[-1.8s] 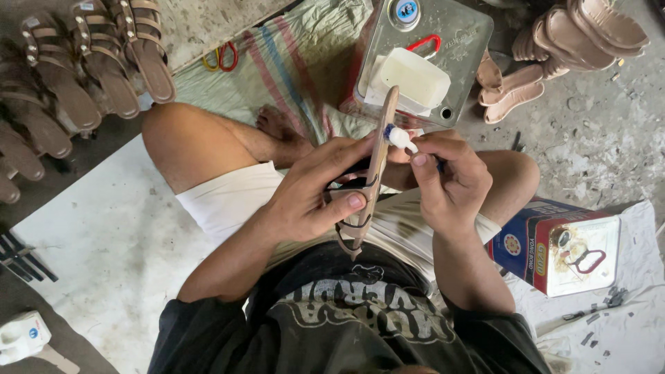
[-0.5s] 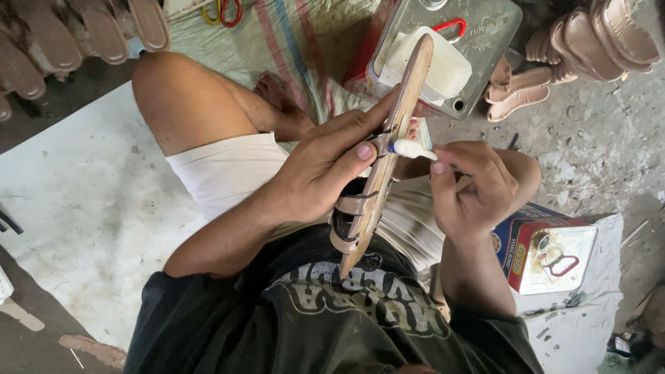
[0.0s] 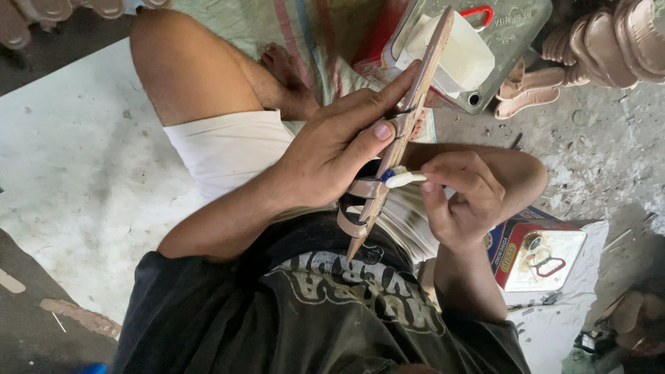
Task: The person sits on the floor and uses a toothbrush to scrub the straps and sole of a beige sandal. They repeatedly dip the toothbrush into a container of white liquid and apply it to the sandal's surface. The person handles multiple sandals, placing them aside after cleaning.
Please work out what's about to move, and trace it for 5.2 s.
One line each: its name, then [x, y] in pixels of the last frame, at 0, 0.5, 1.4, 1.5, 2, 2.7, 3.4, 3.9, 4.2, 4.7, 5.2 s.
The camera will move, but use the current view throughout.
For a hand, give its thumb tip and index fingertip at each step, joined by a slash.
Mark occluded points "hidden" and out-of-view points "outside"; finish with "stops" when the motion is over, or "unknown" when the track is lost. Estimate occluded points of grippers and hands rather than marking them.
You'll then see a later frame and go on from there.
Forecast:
white and blue toothbrush: [420, 177] [470, 57] [415, 173] [413, 183] [421, 176] [428, 189] [430, 138] [493, 58] [466, 38] [572, 37] [603, 46]
beige strappy sandal: [395, 140] [360, 156] [388, 127] [382, 124] [385, 132] [396, 137] [392, 141] [423, 155] [455, 148] outside outside
left hand: [388, 129]/[402, 70] [320, 116]/[359, 127] [377, 171]/[365, 86] [374, 163]/[360, 79] [374, 166]/[365, 86] [386, 154]/[377, 84] [360, 152]/[364, 92] [385, 160]/[395, 100] [352, 98]/[381, 67] outside outside
right hand: [427, 177]/[433, 176] [484, 64]/[484, 58] [421, 174]/[427, 167] [419, 181]/[426, 175] [428, 177]/[434, 172] [430, 184]/[436, 181] [429, 145]/[427, 139] [456, 106]/[434, 95] [428, 118]/[429, 84] [517, 56]/[514, 67] [562, 45]/[560, 65]

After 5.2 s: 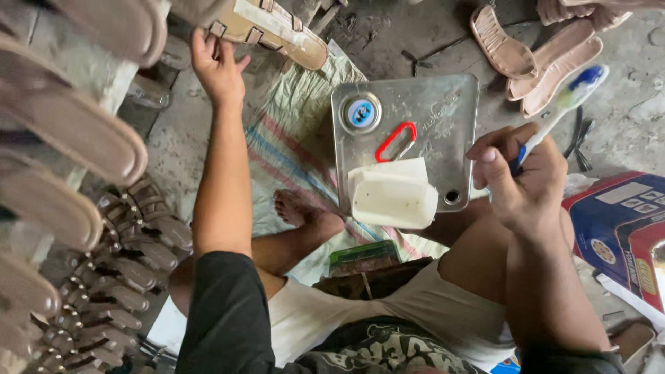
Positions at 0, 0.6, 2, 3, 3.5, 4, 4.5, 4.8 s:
white and blue toothbrush: [547, 127] [559, 133] [325, 326] [433, 222] [435, 231] outside outside outside
beige strappy sandal: [265, 26] outside [303, 106] hidden hidden hidden hidden hidden
beige strappy sandal: hidden hidden [177, 315] [325, 326] [319, 346] [348, 365] [348, 369] outside
left hand: [223, 18]/outside outside [195, 348]/[185, 334] [277, 340]/[286, 285] [346, 369]/[291, 330] outside outside outside
right hand: [493, 150]/[509, 161] [503, 154]/[520, 163] [329, 357]/[335, 333] [455, 240]/[455, 225] [466, 250]/[456, 231] outside outside outside

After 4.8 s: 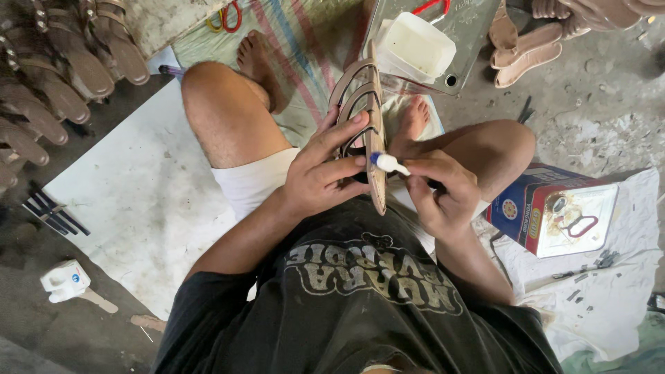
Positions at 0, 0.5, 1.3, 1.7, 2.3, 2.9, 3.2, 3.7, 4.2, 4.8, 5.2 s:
white and blue toothbrush: [401, 169] [406, 182] [434, 148] [426, 143] [437, 133] [418, 157] [421, 166] [424, 157] [412, 171] [390, 152] [415, 106]
beige strappy sandal: [372, 127] [376, 148] [379, 160] [380, 172] [379, 177] [371, 181] [369, 179] [370, 178] [365, 174] [363, 170] [332, 160]
left hand: [376, 191]/[359, 162] [377, 199]/[363, 147] [370, 190]/[372, 117] [365, 184]/[376, 113] [368, 185]/[382, 113] [355, 159]/[372, 91] [350, 153]/[368, 86] [348, 150]/[366, 84] [341, 148]/[362, 82] [320, 112]/[354, 74] [292, 103]/[351, 118]
right hand: [414, 173]/[413, 164] [415, 182]/[418, 175] [438, 156]/[445, 149] [434, 146]/[444, 139] [443, 139]/[453, 134] [427, 154]/[437, 149] [433, 160]/[441, 157] [435, 155]/[444, 152] [429, 163]/[436, 157] [419, 139]/[423, 137] [428, 113]/[430, 105]

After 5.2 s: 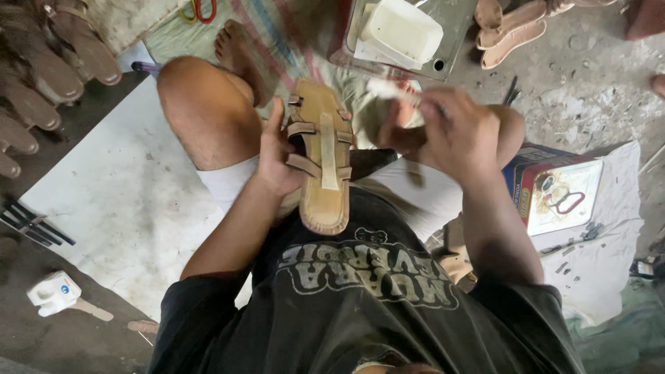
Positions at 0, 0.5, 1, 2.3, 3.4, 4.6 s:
white and blue toothbrush: [405, 96] [418, 37] [391, 138] [411, 174] [393, 203] [432, 85]
beige strappy sandal: [323, 156] [335, 155] [362, 175] [359, 190] [332, 146] [311, 115]
left hand: [277, 99]/[339, 110] [302, 126]/[315, 101] [351, 166]/[338, 94] [347, 219]/[335, 115] [345, 215]/[285, 94] [320, 154]/[257, 68]
right hand: [419, 102]/[421, 95] [434, 46]/[434, 45] [403, 139]/[404, 130] [416, 171]/[422, 164] [407, 189]/[408, 181] [440, 88]/[437, 79]

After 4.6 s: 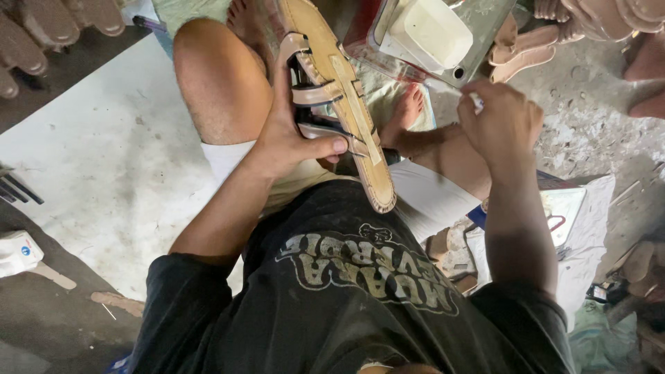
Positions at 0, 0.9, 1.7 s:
white and blue toothbrush: [455, 91] [418, 175] [417, 178]
beige strappy sandal: [338, 102] [355, 117] [358, 124]
left hand: [342, 144]/[288, 43] [368, 163]/[295, 43] [369, 166]/[300, 45]
right hand: [463, 96]/[461, 86] [429, 178]/[435, 171] [428, 180]/[435, 175]

